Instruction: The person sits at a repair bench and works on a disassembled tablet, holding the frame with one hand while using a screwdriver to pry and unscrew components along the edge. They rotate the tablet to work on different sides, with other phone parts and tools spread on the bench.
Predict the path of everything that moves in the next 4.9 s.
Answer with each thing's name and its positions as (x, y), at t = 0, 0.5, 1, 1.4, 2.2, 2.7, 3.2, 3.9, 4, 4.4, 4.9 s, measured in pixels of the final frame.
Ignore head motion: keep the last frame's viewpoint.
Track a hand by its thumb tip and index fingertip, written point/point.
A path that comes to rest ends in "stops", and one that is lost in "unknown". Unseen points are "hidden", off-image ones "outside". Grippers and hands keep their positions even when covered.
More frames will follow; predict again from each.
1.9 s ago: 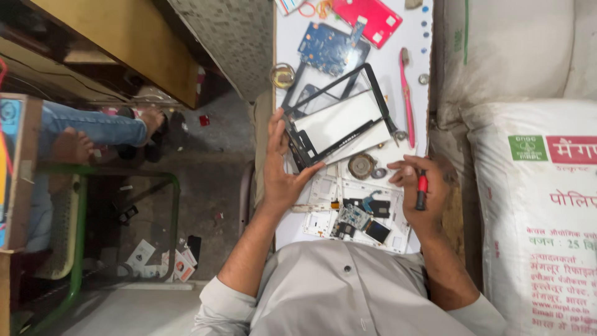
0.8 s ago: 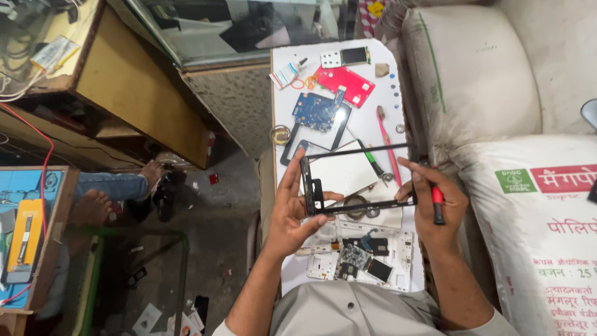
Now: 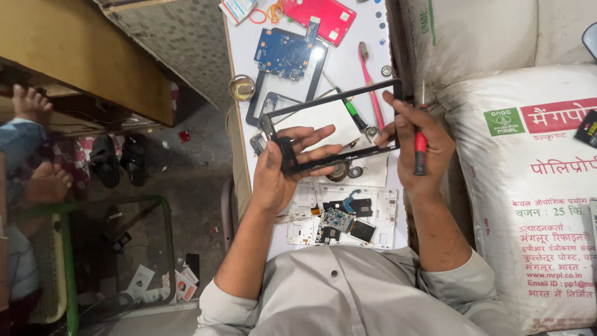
black tablet frame: (334, 128) (334, 104) (331, 104) stops
red and black screwdriver: (421, 143) (376, 185) (340, 187) (340, 185) (343, 186) (347, 183) (347, 185) (346, 186) (350, 182) (350, 181) (345, 191)
left hand: (269, 142)/(311, 129) (283, 141)/(308, 116) (289, 135)/(308, 126) (282, 139)/(305, 121) (292, 139)/(300, 108) (295, 138)/(319, 118) (299, 138)/(320, 146) (297, 137)/(322, 130) (297, 136)/(321, 132) (293, 136)/(320, 139) (291, 136)/(318, 146)
right hand: (402, 113)/(400, 99) (361, 177)/(340, 157) (321, 178)/(321, 165) (321, 178)/(320, 165) (326, 175)/(325, 164) (330, 172)/(329, 161) (329, 176)/(328, 166) (329, 176)/(328, 166) (331, 173)/(330, 162) (331, 174)/(330, 163) (326, 186)/(321, 174)

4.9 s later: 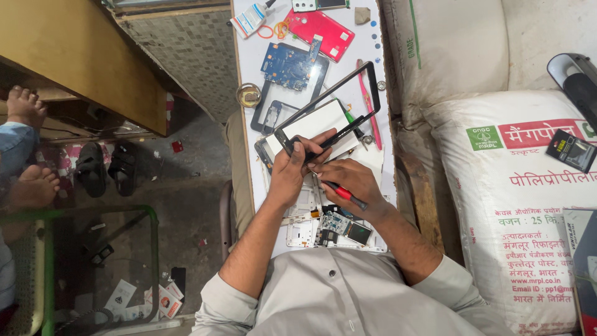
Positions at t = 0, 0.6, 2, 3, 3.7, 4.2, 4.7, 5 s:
right hand: (324, 188)/(321, 176) (325, 182)/(323, 170) (324, 175)/(322, 163) (320, 177)/(320, 166) (321, 174)/(322, 164) (318, 182)/(318, 171) (317, 185)/(318, 176) (320, 179)/(321, 169)

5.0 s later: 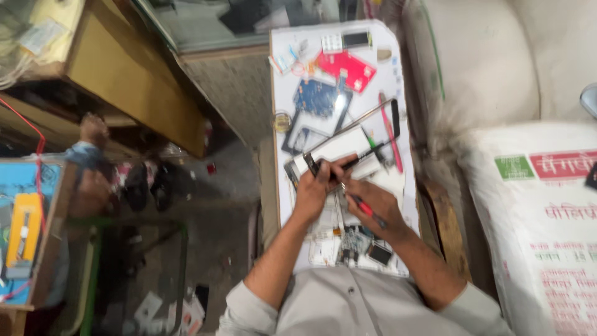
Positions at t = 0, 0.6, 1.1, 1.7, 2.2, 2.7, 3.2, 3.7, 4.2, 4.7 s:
black tablet frame: (354, 139) (352, 139) (351, 140) (358, 143) (364, 146) (362, 145) (358, 143) (351, 143) (374, 162) (370, 156)
red and black screwdriver: (364, 207) (368, 207) (374, 204) (373, 206) (372, 202) (372, 203) (373, 203) (373, 202) (381, 195) (384, 194)
left hand: (323, 162)/(338, 175) (317, 164)/(338, 170) (317, 165)/(336, 157) (332, 171)/(346, 165) (338, 175)/(350, 164) (338, 174)/(349, 164) (339, 177)/(347, 158) (337, 179)/(343, 166) (342, 180)/(348, 164) (336, 174)/(347, 166)
right hand: (346, 197)/(347, 186) (351, 195)/(352, 189) (355, 194)/(356, 186) (354, 195)/(358, 186) (355, 190)/(359, 183) (357, 191)/(358, 184) (358, 191)/(359, 183) (356, 191)/(357, 181) (360, 191)/(379, 176) (364, 188)/(378, 182)

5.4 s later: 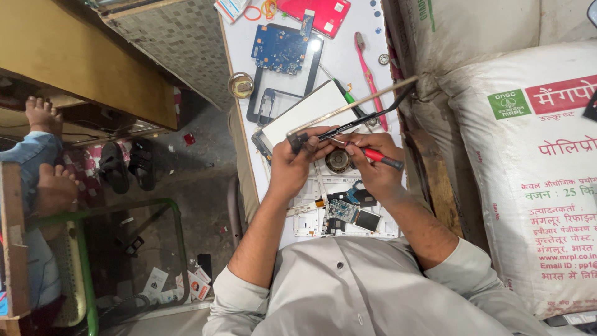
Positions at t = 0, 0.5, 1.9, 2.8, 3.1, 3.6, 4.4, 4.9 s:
black tablet frame: (353, 114) (357, 116) (354, 111) (359, 115) (355, 113) (345, 103) (352, 108) (352, 108)
red and black screwdriver: (371, 154) (371, 155) (370, 159) (374, 160) (377, 158) (362, 167) (365, 162) (365, 161)
right hand: (350, 147)/(359, 143) (352, 146)/(359, 144) (351, 152)/(353, 145) (354, 151)/(355, 144) (357, 149)/(358, 143) (341, 156)/(346, 151) (345, 149)/(348, 142) (346, 149)/(350, 141)

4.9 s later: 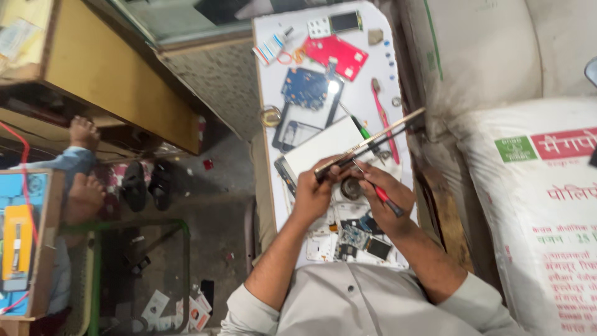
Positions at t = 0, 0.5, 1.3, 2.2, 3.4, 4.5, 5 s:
black tablet frame: (368, 145) (375, 146) (375, 131) (389, 150) (378, 148) (345, 126) (346, 130)
red and black screwdriver: (380, 193) (392, 183) (397, 155) (398, 153) (393, 177) (399, 196) (393, 193)
left hand: (336, 167)/(344, 158) (342, 164)/(353, 156) (346, 152)/(354, 144) (349, 155)/(355, 145) (347, 165)/(352, 163) (325, 163)/(339, 159) (321, 166)/(339, 163)
right hand: (362, 181)/(366, 174) (375, 172)/(377, 165) (377, 116)/(386, 110) (354, 133)/(333, 137) (370, 168)/(370, 165) (378, 184)/(369, 172) (376, 175)/(372, 169)

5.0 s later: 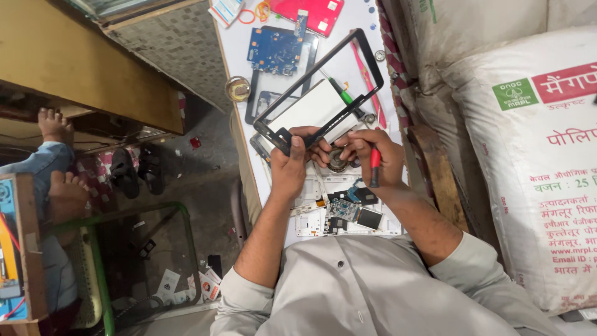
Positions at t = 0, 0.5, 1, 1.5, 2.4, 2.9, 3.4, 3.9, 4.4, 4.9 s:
black tablet frame: (320, 93) (322, 99) (340, 118) (376, 156) (388, 150) (389, 152) (389, 154) (390, 155) (321, 98) (322, 100)
red and black screwdriver: (375, 159) (375, 149) (376, 153) (382, 148) (393, 143) (394, 143) (395, 143) (393, 145) (386, 152) (384, 151)
left hand: (296, 138)/(317, 131) (298, 139)/(316, 134) (320, 148)/(328, 137) (333, 159)/(341, 134) (339, 165)/(355, 138) (334, 162)/(357, 141) (336, 164)/(357, 142) (340, 167)/(356, 141) (307, 141)/(319, 131) (304, 140)/(319, 133)
right hand: (356, 140)/(351, 134) (356, 135)/(352, 127) (356, 138)/(353, 133) (363, 133)/(356, 133) (374, 129)/(370, 132) (378, 128)/(370, 130) (375, 129)/(370, 135) (373, 129)/(369, 134) (367, 136)/(364, 139) (364, 134)/(364, 122)

